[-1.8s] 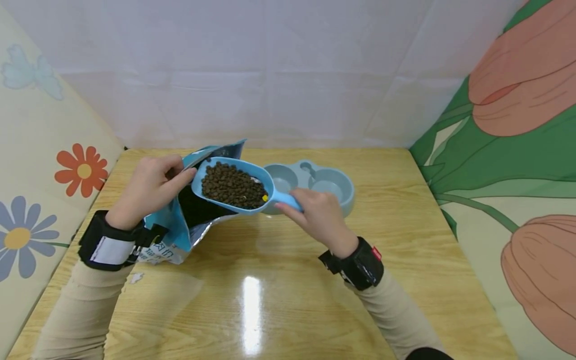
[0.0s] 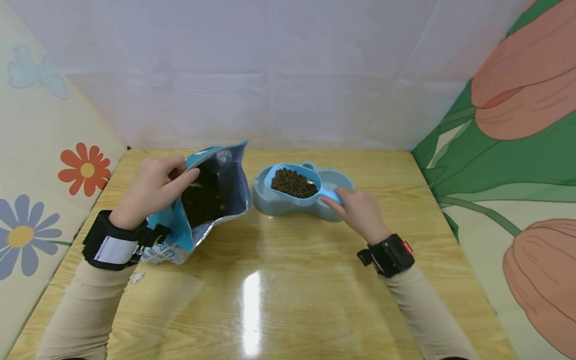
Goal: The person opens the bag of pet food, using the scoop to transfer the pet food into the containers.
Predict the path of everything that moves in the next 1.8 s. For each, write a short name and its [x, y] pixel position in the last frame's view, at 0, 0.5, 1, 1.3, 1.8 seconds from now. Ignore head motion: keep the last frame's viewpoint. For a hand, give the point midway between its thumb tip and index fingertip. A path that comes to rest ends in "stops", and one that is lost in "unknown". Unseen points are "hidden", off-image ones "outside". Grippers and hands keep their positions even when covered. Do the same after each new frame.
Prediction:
blue plastic scoop: [301, 186] [295, 182] [291, 182] [288, 182] [286, 183]
right hand: [343, 204] [330, 191] [321, 185] [315, 181] [309, 176]

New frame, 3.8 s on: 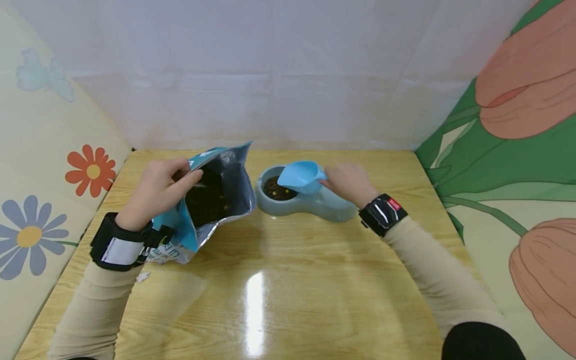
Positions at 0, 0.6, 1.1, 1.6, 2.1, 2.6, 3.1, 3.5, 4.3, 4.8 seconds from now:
blue plastic scoop: [306, 177] [312, 181] [324, 188] [321, 194] [307, 197] [263, 192] [244, 188] [232, 190] [226, 205] [223, 209]
right hand: [339, 183] [349, 197] [367, 205] [372, 211] [359, 211] [322, 201] [300, 195] [282, 195] [262, 205] [243, 202]

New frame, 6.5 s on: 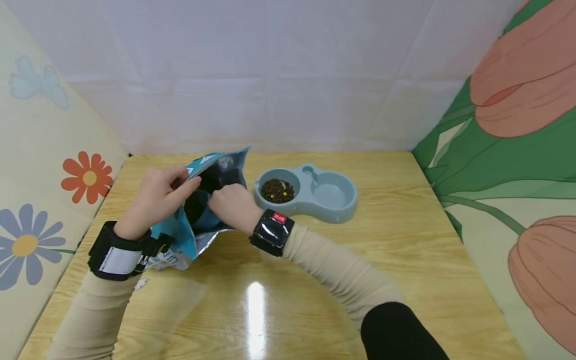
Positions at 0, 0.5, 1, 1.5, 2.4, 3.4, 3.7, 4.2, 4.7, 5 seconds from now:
blue and silver pet food bag: [194, 210] [194, 210] [194, 210] [193, 212] [194, 212] [194, 213] [194, 213] [195, 212] [180, 212] [180, 211]
blue plastic scoop: [208, 217] [199, 213] [193, 209] [198, 206] [217, 202] [227, 200] [233, 197] [256, 191] [274, 189] [295, 191]
left hand: [204, 187] [203, 187] [202, 188] [201, 188] [203, 187] [200, 187] [201, 187] [200, 187] [182, 187] [181, 186]
right hand: [231, 207] [221, 205] [217, 206] [227, 208] [259, 212] [279, 212] [288, 212] [308, 207] [328, 208] [346, 211]

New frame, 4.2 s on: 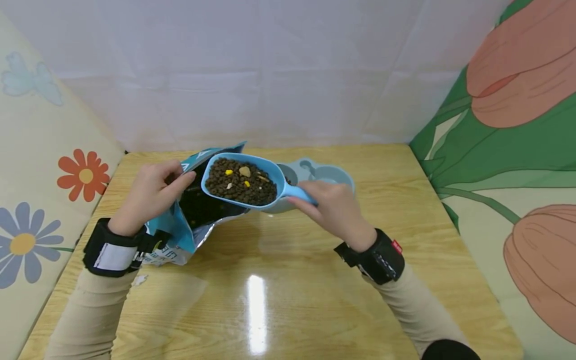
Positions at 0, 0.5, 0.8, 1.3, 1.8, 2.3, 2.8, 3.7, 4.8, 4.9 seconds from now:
blue and silver pet food bag: [193, 207] [179, 207] stops
blue plastic scoop: [254, 185] [272, 182] [293, 184] [324, 182] [339, 184] [338, 184] [335, 185] [340, 182] [342, 171] [344, 172]
left hand: [198, 181] [180, 182] stops
right hand: [306, 200] [326, 200] [344, 204] [367, 202] [380, 199] [375, 194] [373, 189] [376, 183] [382, 170] [382, 173]

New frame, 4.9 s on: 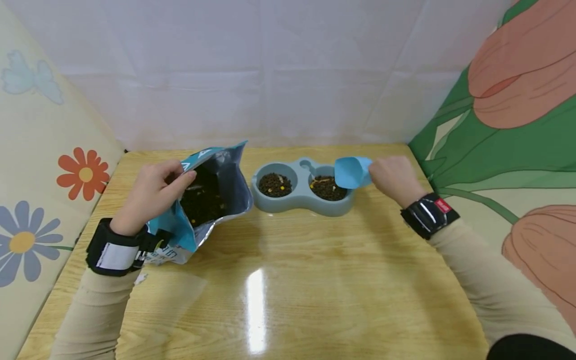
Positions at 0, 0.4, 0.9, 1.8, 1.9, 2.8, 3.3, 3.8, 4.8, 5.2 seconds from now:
blue plastic scoop: [356, 172] [355, 179] [349, 191] [377, 218] [376, 221] [376, 225] [377, 224] [374, 225] [378, 228] [378, 228]
right hand: [396, 173] [389, 194] [382, 214] [400, 243] [401, 246] [399, 250] [394, 240] [379, 223] [292, 188] [266, 191]

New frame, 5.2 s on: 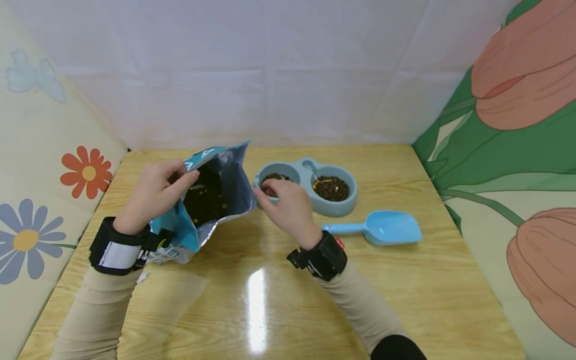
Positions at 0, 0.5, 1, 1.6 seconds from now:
right hand: [269, 191] [264, 203] [270, 199] unknown

